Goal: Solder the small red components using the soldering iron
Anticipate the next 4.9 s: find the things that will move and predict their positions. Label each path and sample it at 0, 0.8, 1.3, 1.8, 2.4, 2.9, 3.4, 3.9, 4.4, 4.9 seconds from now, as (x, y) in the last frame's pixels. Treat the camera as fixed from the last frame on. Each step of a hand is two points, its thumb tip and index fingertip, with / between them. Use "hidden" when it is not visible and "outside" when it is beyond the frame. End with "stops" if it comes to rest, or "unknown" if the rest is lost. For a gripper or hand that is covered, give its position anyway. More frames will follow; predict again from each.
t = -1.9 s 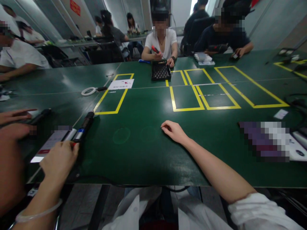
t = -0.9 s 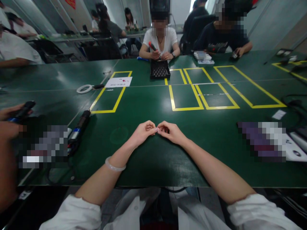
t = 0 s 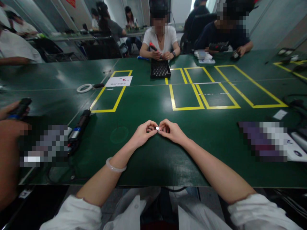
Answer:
black corded tool with blue label: (78, 130) (78, 130) (78, 130) (78, 130) (78, 130) (77, 131) (99, 124) (120, 119) (161, 112) (162, 113)
left hand: (158, 131)/(158, 128) (158, 130)/(157, 131) (159, 131)/(158, 128) (157, 130)/(157, 128) (142, 123)/(143, 120) (82, 144)/(70, 142) unknown
right hand: (159, 133)/(160, 129) (159, 130)/(159, 128) (160, 128)/(161, 128) (160, 131)/(160, 128) (160, 131)/(160, 128) (160, 131)/(160, 129) (160, 131)/(160, 129) (161, 130)/(161, 126) (164, 127)/(164, 125) (163, 126)/(162, 125)

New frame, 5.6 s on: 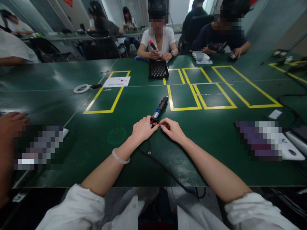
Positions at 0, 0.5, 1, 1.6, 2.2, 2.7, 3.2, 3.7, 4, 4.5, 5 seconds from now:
black corded tool with blue label: (158, 112) (120, 119) (78, 128) (76, 129) (74, 130) stops
left hand: (159, 125)/(151, 120) (120, 131)/(112, 125) (82, 140)/(70, 139) (76, 140)/(68, 144) (153, 122)/(154, 118) (156, 123)/(157, 127) (159, 128)/(158, 128) stops
right hand: (162, 126)/(160, 125) (162, 128)/(160, 128) (161, 129)/(159, 129) (161, 129)/(159, 130) (159, 127)/(161, 128) (157, 131)/(159, 128) (158, 127)/(159, 127) stops

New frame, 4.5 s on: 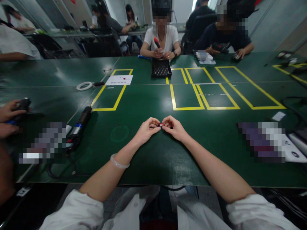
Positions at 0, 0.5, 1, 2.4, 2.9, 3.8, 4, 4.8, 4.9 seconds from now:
black corded tool with blue label: (79, 127) (79, 127) (79, 127) (90, 124) (150, 113) (164, 112) (164, 112) (164, 112) (161, 113)
left hand: (161, 128)/(159, 124) (161, 128)/(160, 125) (161, 128)/(160, 125) (96, 139)/(89, 134) (151, 130)/(146, 120) (163, 129)/(159, 119) (164, 129)/(160, 117) (164, 126)/(159, 114) (160, 126)/(156, 114)

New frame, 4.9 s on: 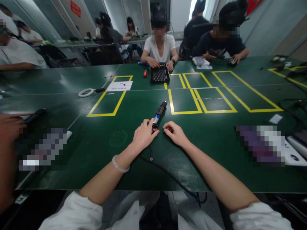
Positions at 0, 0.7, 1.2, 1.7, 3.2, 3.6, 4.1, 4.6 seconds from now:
black corded tool with blue label: (157, 118) (97, 128) (79, 132) stops
left hand: (158, 131)/(154, 119) (97, 141)/(90, 133) (78, 144)/(68, 140) (95, 137)/(92, 138) (161, 136)/(159, 134) (160, 136)/(158, 133) (160, 136)/(158, 132) (160, 135)/(158, 130)
right hand: (165, 130)/(164, 130) (165, 132)/(163, 132) (164, 132)/(163, 133) (164, 132)/(162, 133) (161, 133)/(161, 132) (160, 134)/(161, 132) stops

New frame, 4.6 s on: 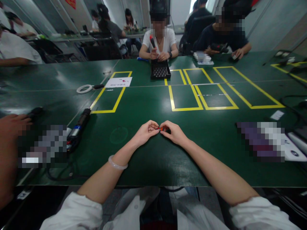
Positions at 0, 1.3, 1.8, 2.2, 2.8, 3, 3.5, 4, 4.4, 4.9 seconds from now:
black corded tool with blue label: (78, 129) hidden (119, 121) (160, 115) (162, 116) (162, 116) (162, 115) (155, 115) (114, 123) (76, 132)

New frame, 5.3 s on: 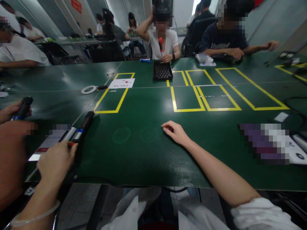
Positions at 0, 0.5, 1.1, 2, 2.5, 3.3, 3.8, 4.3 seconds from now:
black corded tool with blue label: (81, 131) (82, 131) (82, 131) (82, 131) (82, 131) (80, 133) (95, 130) (146, 118)
left hand: (76, 144)/(72, 147) (150, 127)/(151, 122) (159, 128)/(161, 129) (161, 132)/(160, 130) (151, 126)/(152, 120) (78, 151)/(72, 148) (94, 148)/(89, 144) (144, 134)/(141, 128)

